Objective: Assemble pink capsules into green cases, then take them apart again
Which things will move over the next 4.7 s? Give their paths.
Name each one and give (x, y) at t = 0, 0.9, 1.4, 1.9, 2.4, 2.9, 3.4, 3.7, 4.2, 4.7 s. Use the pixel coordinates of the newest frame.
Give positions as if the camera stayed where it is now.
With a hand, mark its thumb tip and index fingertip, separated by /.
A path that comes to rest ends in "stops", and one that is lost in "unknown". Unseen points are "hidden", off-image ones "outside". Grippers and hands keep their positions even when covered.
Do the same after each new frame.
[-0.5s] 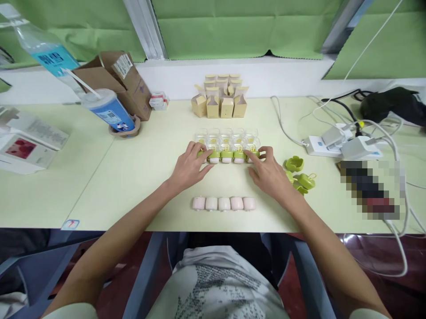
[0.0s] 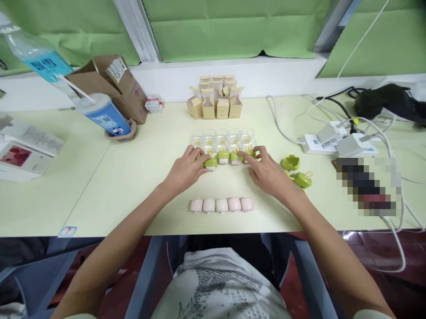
green case: (210, 162) (213, 164) (216, 165) (215, 163) (212, 165) (212, 210) (225, 195) (225, 195) (223, 191) (246, 177)
pale pink capsule: (210, 167) (213, 170) (216, 172) (218, 180) (221, 188) (224, 197) (234, 197) (233, 197) (235, 188) (253, 174)
left hand: (206, 168)/(208, 160) (214, 167)/(215, 167) unknown
right hand: (254, 167)/(240, 151) (249, 183)/(241, 175) (157, 252)/(166, 195) unknown

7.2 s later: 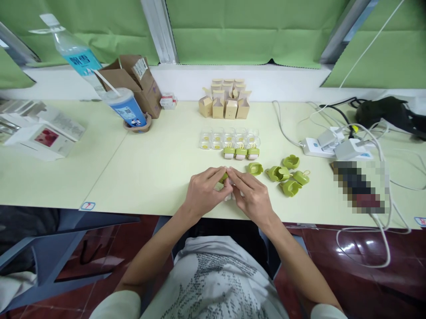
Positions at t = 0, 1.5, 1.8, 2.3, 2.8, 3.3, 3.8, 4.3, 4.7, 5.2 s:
green case: (224, 178) (211, 161) (204, 157) stops
pink capsule: (228, 175) (243, 166) (235, 176) (205, 174) (206, 177) (205, 179) (204, 180) hidden hidden hidden
pale pink capsule: (249, 185) (249, 185) (249, 185) (232, 170) (217, 177) stops
left hand: (223, 177)/(230, 171) (209, 168)/(209, 155) (229, 181)/(239, 165) (203, 181)/(208, 173) (204, 182)/(211, 178) (204, 181)/(209, 182) (204, 182)/(209, 178) (216, 206)/(228, 174) (223, 195)/(229, 168) (227, 162)/(230, 154)
right hand: (234, 183)/(224, 166) (240, 168)/(242, 161) (232, 176)/(235, 166) (228, 172)/(225, 167) (219, 182)/(213, 176) (218, 183)/(212, 179) (218, 179)/(210, 173) (259, 150)/(254, 145) (253, 151)/(246, 147) (242, 162)/(238, 155)

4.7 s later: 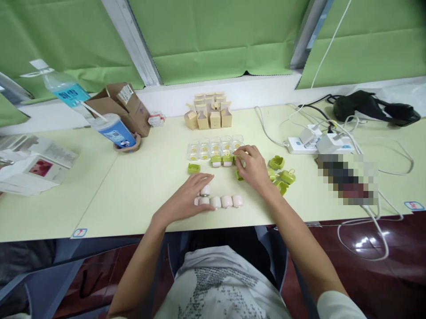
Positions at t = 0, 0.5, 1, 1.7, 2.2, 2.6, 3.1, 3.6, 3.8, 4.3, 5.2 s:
green case: (216, 159) (214, 165) (214, 161) (209, 181) (208, 178) (207, 176) (210, 176) (207, 173) stops
pale pink capsule: (216, 164) (217, 165) (218, 166) (211, 186) (208, 183) (212, 174) (222, 176) (215, 188) stops
left hand: (213, 205)/(216, 178) (214, 172)/(216, 163) (217, 171)/(215, 157) (207, 188)/(210, 181) (202, 183)/(209, 181) (210, 181)/(211, 170) (208, 179)/(215, 170) (204, 193)/(208, 187) (204, 192)/(207, 190) (204, 194)/(208, 189) (213, 193)/(217, 189)
right hand: (237, 158)/(230, 155) (229, 170)/(225, 164) (222, 173)/(219, 160) (216, 188)/(207, 183) (212, 186)/(205, 179) (212, 179)/(212, 172) (221, 181)/(219, 171) (217, 193)/(211, 186) (216, 193)/(209, 188) (215, 193)/(208, 188) (227, 167)/(226, 158)

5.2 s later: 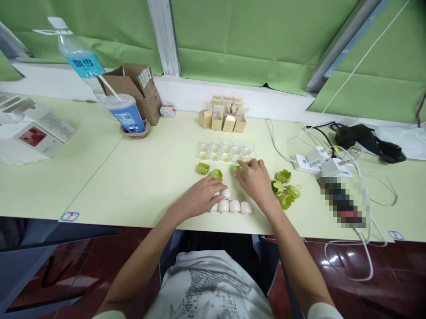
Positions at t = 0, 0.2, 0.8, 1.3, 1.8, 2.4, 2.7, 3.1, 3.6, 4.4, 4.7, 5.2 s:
green case: (238, 169) (236, 170) (243, 158) (249, 178) (229, 184) (231, 183) (201, 178) stops
pink capsule: hidden hidden hidden (256, 182) (236, 188) (243, 184) (250, 185) (238, 188) (237, 192) (237, 193) (237, 194) hidden
left hand: (224, 196)/(227, 191) (228, 194)/(229, 190) (225, 193)/(226, 193) (232, 190)/(236, 176) (231, 186)/(237, 179) (231, 190)/(239, 175) (199, 176)/(202, 172) (216, 186)/(219, 183) (227, 194)/(229, 190) (227, 194)/(229, 191) (233, 200)/(232, 190) (237, 220)/(243, 187)
right hand: (238, 172)/(238, 162) (235, 174)/(235, 164) (242, 164)/(242, 152) (255, 181)/(250, 169) (235, 192)/(233, 176) (239, 189)/(241, 175) (248, 183)/(244, 178) (238, 192)/(234, 183) (236, 195)/(231, 188) (237, 195)/(234, 192) (235, 194)/(230, 191) (255, 175)/(250, 169)

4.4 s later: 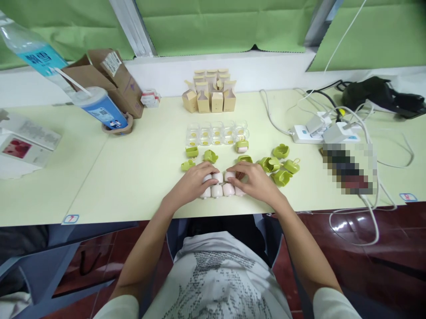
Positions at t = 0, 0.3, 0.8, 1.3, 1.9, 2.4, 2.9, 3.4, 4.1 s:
green case: (242, 145) (242, 145) (242, 145) (241, 147) (222, 165) (211, 159) (201, 154) (173, 157) (178, 154)
pink capsule: (242, 150) (242, 150) (242, 150) (237, 156) (230, 167) (240, 165) (248, 163) (239, 175) (239, 176)
left hand: (218, 178)/(220, 176) (224, 184)/(224, 174) (232, 203)/(235, 169) (235, 202)/(235, 172) (224, 172)/(226, 158) (219, 173)/(228, 162) (202, 161)/(202, 147) (176, 161)/(168, 158) (205, 196)/(207, 166)
right hand: (229, 178)/(226, 175) (226, 177)/(221, 176) (245, 155)/(240, 149) (236, 151)/(235, 146) (230, 176)/(222, 156) (226, 181)/(224, 165) (244, 165)/(240, 159) (237, 177)/(236, 173) (237, 179)/(238, 170)

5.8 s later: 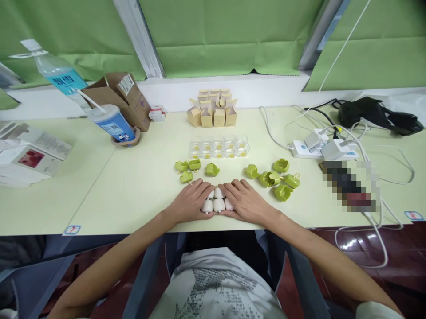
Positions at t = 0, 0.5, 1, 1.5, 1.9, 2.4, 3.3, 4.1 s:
left hand: (217, 208)/(216, 188) (222, 222)/(218, 187) (219, 217)/(220, 188) (220, 229)/(222, 191) (222, 235)/(224, 185) (209, 224)/(212, 192) (200, 215)/(200, 206) (224, 224)/(221, 191)
right hand: (218, 212)/(218, 185) (220, 218)/(221, 188) (216, 216)/(220, 190) (216, 218)/(221, 192) (215, 220)/(220, 182) (220, 217)/(214, 198) (207, 216)/(205, 195) (231, 215)/(227, 190)

